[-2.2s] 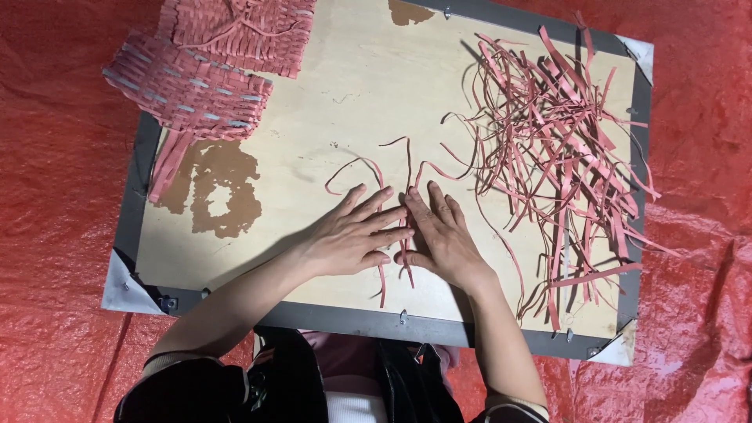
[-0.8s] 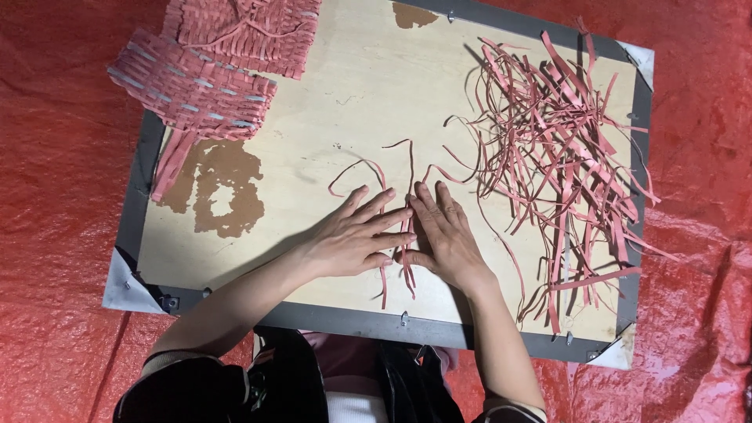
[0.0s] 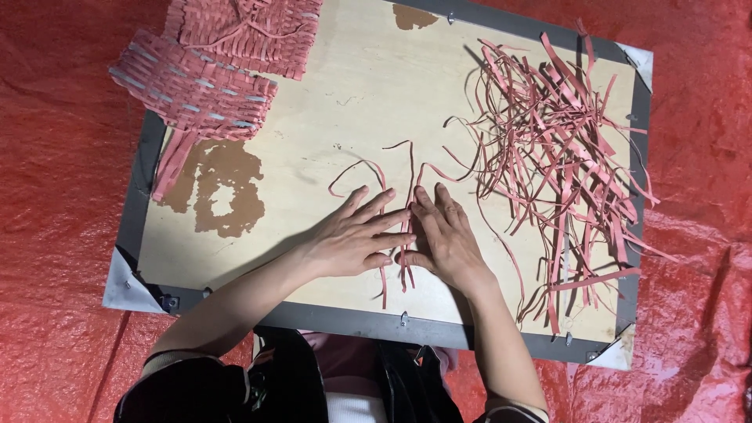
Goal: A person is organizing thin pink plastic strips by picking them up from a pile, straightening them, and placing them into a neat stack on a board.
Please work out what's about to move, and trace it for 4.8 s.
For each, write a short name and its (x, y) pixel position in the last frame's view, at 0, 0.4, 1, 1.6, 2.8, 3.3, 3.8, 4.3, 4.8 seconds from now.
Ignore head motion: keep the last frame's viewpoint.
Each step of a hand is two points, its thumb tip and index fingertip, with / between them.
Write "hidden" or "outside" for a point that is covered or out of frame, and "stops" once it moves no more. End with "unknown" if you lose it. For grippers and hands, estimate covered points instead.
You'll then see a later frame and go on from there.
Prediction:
thin pink strip with zigzag end: (418, 186) (418, 185) (417, 186) (415, 187) (429, 202) (434, 218) (496, 200) (515, 197) hidden
right hand: (401, 268)/(415, 209) (401, 269)/(416, 211) (399, 268)/(414, 207) (400, 267)/(413, 210) (420, 263)/(429, 208) (438, 226)/(430, 220) (510, 219)/(505, 209) (524, 214)/(523, 203) (407, 229)/(402, 216)

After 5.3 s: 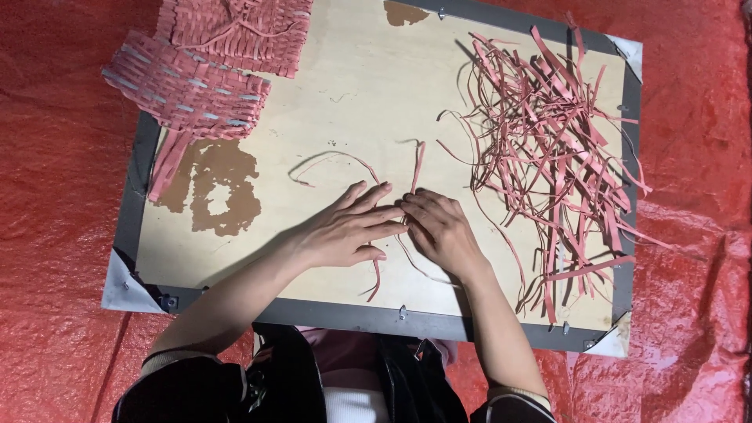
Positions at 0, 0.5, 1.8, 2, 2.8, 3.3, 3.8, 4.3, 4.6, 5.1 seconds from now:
thin pink strip with hooked end: (407, 209) (408, 209) (420, 191) (427, 189) (409, 227) (404, 229) (437, 232) (640, 307) outside (712, 257)
thin pink strip with curved end: (378, 184) (377, 187) (381, 203) (379, 202) (391, 215) (401, 216) (437, 206) (638, 280) outside (738, 230)
left hand: (385, 257)/(403, 228) (382, 228)/(386, 220) (372, 212)/(368, 220) (376, 215)/(370, 221) (386, 227)/(395, 224) (390, 244)/(405, 225) (374, 220)/(390, 208) (388, 234)/(390, 239) (388, 229)/(394, 233) (386, 223)/(391, 230)
right hand: (407, 223)/(400, 208) (405, 220)/(401, 217) (443, 208)/(439, 203) (447, 208)/(442, 201) (399, 243)/(385, 233) (390, 246)/(381, 238) (442, 223)/(432, 218) (648, 287)/(632, 270) outside (742, 231)/(743, 249)

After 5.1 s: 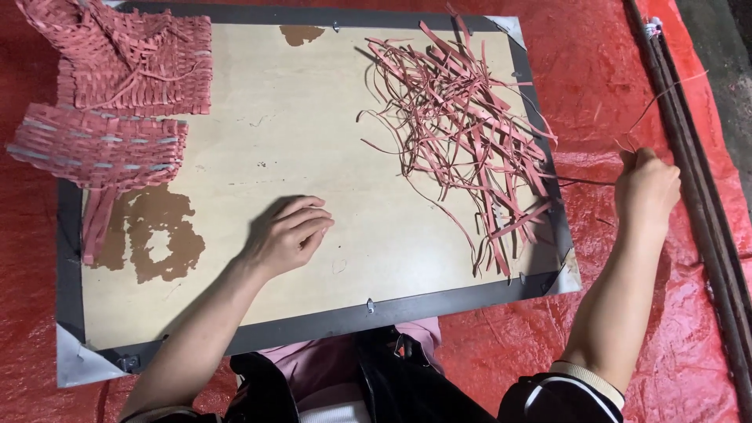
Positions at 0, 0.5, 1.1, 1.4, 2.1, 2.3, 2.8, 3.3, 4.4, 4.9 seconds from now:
thin pink strip with hooked end: (617, 179) (596, 175) (612, 169) hidden hidden hidden hidden hidden hidden hidden
thin pink strip with curved end: (629, 150) (610, 166) (614, 149) hidden hidden hidden hidden hidden hidden hidden
wide flat pink strip: hidden hidden hidden hidden hidden hidden hidden (518, 125) (598, 108) (576, 131)
right hand: (630, 150)/(637, 164) (591, 171)/(585, 180) (605, 152)/(600, 149) (523, 136)/(524, 145) (530, 127)/(527, 123) (520, 162)/(527, 153) (529, 145)/(530, 137) (520, 129)/(523, 125) (564, 105)/(565, 109) (556, 128)/(550, 125)

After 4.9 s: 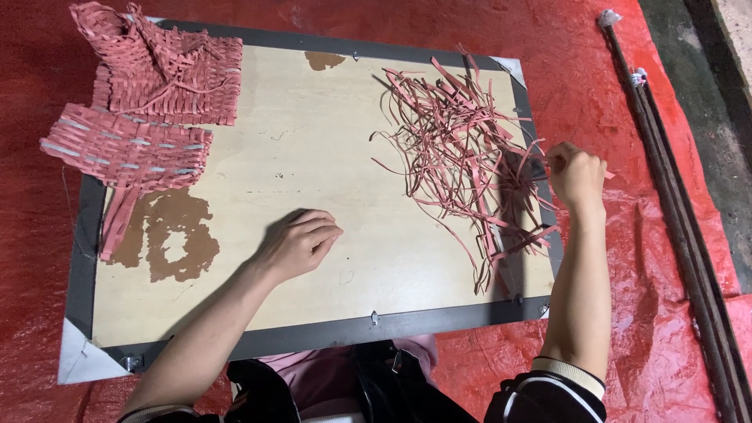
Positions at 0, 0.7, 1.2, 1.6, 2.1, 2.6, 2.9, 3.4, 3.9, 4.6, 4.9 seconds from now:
right hand: (554, 161)/(548, 158) (513, 153)/(506, 147) (489, 137)/(491, 115) (496, 136)/(496, 120) (506, 126)/(517, 110) (511, 152)/(498, 132) (513, 145)/(505, 132) (504, 147)/(503, 135) (535, 126)/(530, 114) (517, 124)/(511, 115) (501, 130)/(501, 115)

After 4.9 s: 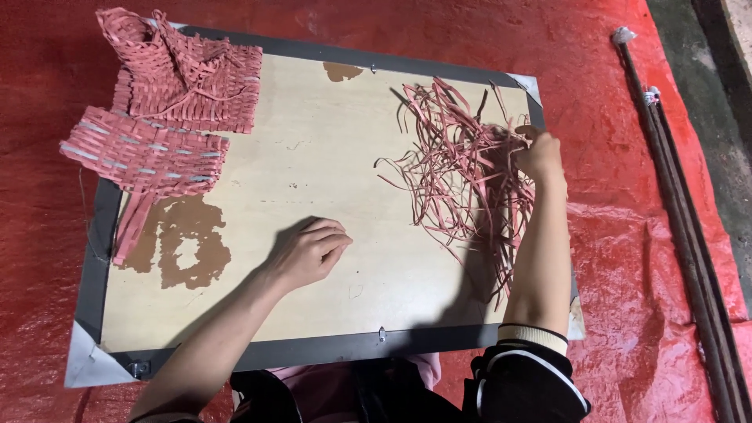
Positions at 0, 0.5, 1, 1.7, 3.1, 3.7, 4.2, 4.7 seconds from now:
right hand: (515, 147)/(516, 133) (536, 179)/(533, 172) (561, 134)/(557, 129) (489, 149)/(487, 143) (486, 120)/(488, 109) (483, 119)/(485, 99) (462, 128)/(488, 84) (447, 139)/(483, 88)

